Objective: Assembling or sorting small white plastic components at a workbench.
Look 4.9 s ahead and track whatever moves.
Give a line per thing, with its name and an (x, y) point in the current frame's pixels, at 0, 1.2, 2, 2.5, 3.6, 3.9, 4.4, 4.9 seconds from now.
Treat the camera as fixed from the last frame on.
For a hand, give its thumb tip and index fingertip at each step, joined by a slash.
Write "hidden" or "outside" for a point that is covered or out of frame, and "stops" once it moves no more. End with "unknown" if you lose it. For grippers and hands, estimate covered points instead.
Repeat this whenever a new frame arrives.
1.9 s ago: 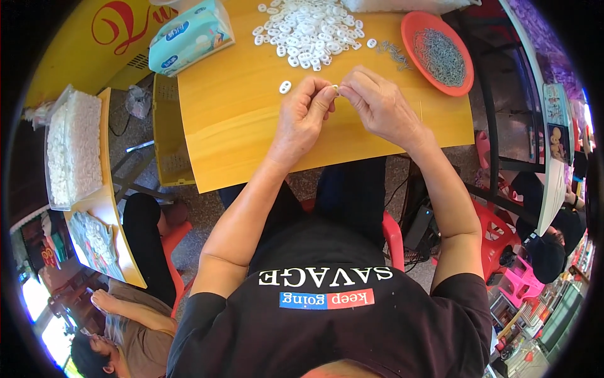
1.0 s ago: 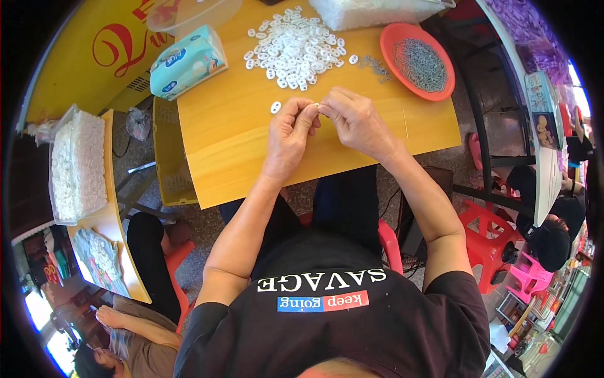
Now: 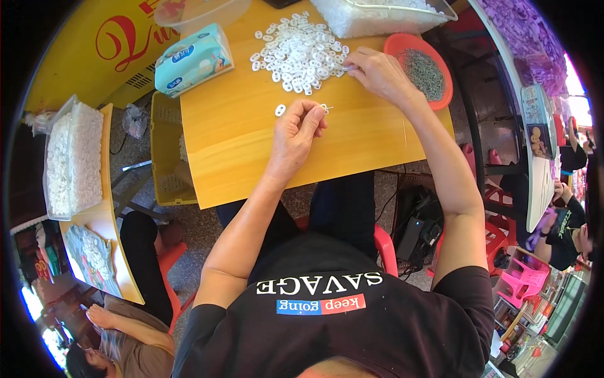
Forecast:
white plastic oval insert: (324, 108) (320, 104) (320, 104) hidden (317, 103) (319, 112) (316, 125) (161, 123)
white two-hole plastic shell: (346, 67) (331, 101) (331, 99) (331, 101) (319, 101) (323, 110) (314, 126) (161, 123)
right hand: (351, 71)/(351, 63) (341, 101)/(330, 93) (338, 103)/(331, 89) (335, 104)/(330, 91) (325, 104)/(319, 96) (334, 111)/(335, 75) (325, 133)/(339, 77) (322, 120)/(317, 115)

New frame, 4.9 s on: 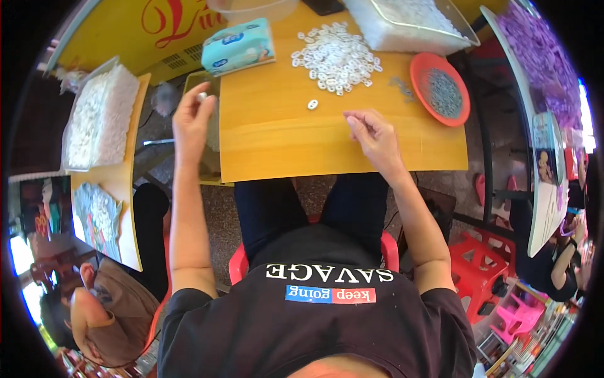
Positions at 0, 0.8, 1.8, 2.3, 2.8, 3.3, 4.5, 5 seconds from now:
wooden toothpick: (422, 139) (422, 139) (422, 139) (422, 139) (421, 137) (423, 137) (371, 123) (417, 106)
left hand: (210, 98)/(208, 85) (336, 126)/(341, 114) (353, 118)/(353, 114) (354, 119)/(356, 116) (354, 119)/(355, 114) (354, 118)/(356, 114) (359, 119)/(361, 116) (359, 120)/(361, 118)
right hand: (350, 120)/(346, 116) (373, 93)/(379, 94) (409, 116)/(412, 104) (386, 120)/(391, 101) (423, 145)/(428, 146) (422, 139)/(428, 139) (380, 131)/(381, 125) (419, 118)/(422, 117)

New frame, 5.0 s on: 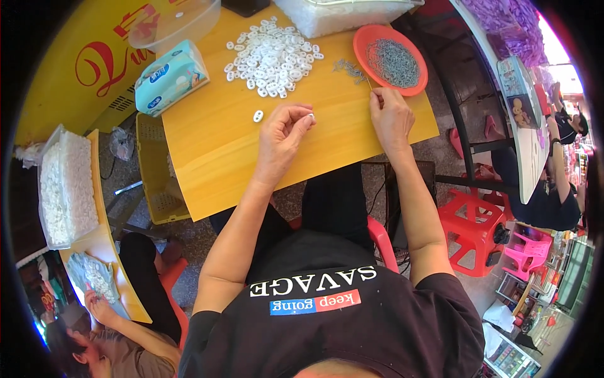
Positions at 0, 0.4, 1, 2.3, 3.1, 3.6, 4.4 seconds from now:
wooden toothpick: (369, 83) (356, 80) (377, 86) (352, 68) (359, 70) (343, 67) hidden
small cluster of metal springs: (349, 69) (345, 69) (340, 71) stops
right hand: (374, 94)/(377, 93) (363, 89)/(366, 88) (381, 96)/(383, 95) (357, 73)/(358, 74) (363, 79)/(364, 80) (356, 77)/(354, 73) (353, 69)/(354, 68)

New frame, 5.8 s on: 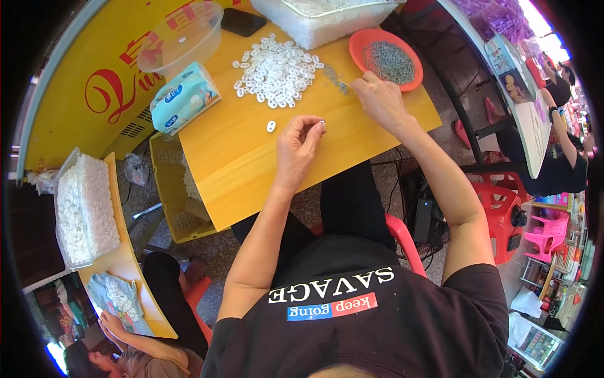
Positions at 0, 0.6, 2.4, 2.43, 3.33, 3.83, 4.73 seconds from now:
white plastic oval insert: (322, 123) (321, 124) (317, 122) (317, 123) (310, 114) stops
wooden toothpick: (344, 83) (352, 94) hidden hidden hidden hidden (364, 114)
left hand: (320, 126)/(320, 122) (320, 126)/(320, 123) (314, 125)/(315, 122) (314, 124)/(315, 121) (309, 115)/(311, 116) stops
right hand: (365, 91)/(360, 89) (368, 103)/(366, 97) (352, 96)/(356, 93) (353, 95)/(358, 93) (321, 105)/(316, 108) (320, 107)/(318, 109) (317, 111)/(316, 114)

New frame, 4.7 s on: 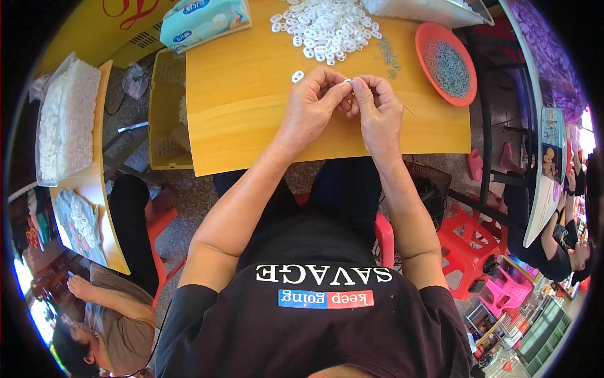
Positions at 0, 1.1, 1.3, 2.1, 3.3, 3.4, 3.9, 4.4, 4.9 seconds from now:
white two-hole plastic shell: (297, 77) (297, 77) (297, 77) (297, 77) (297, 77) (297, 77) (309, 76) (330, 79) (342, 84)
white plastic oval insert: (347, 82) (343, 81) (346, 81) (347, 81) (336, 103) (315, 112) (286, 103) (309, 90) (319, 89)
small metal spring: hidden hidden hidden (354, 84) (345, 104) (323, 111) (293, 99) (317, 87) (327, 85)
left hand: (348, 83)/(347, 86) (344, 83)/(345, 85) (345, 81)/(345, 84) (346, 82)/(345, 85) (335, 106)/(335, 107) (315, 114)/(316, 114) (282, 105)/(286, 105) (305, 93)/(308, 91) (314, 90)/(317, 88)
right hand: (357, 80)/(353, 83) (354, 82)/(357, 82) (357, 84)/(361, 83) (359, 83)/(360, 83) (343, 73)/(341, 68) (319, 72)/(314, 67) (312, 77)/(308, 70) (339, 78)/(329, 66) (349, 85)/(345, 77)

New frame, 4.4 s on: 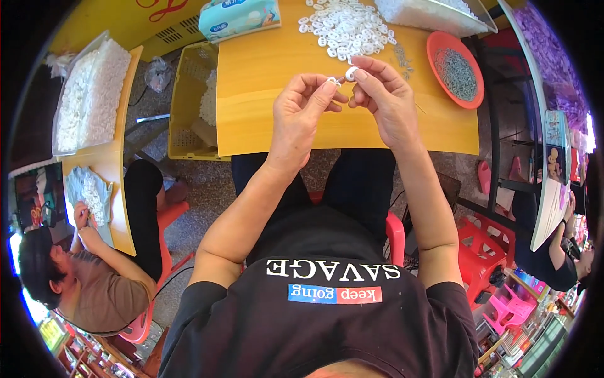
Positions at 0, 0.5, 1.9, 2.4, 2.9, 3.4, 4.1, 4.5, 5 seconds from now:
white two-hole plastic shell: (352, 74) (362, 79) (347, 81) (332, 85) (316, 89) (266, 61) hidden hidden hidden
white plastic oval insert: (333, 81) (343, 82) (343, 84) (331, 87) (316, 89) (266, 61) hidden hidden hidden
left hand: (330, 83)/(332, 83) (338, 82)/(340, 82) (343, 88)/(341, 88) (328, 86)/(343, 79) (312, 87)/(331, 85) (271, 63)/(279, 53) (252, 73)/(245, 53) (341, 86)/(345, 74) (357, 83)/(358, 79)
right hand: (360, 73)/(351, 64) (369, 80)/(365, 74) (354, 82)/(351, 77) (347, 83)/(343, 63) (331, 91)/(335, 67) (343, 83)/(336, 74) (373, 80)/(372, 70) (363, 73)/(367, 71) (364, 80)/(367, 84)

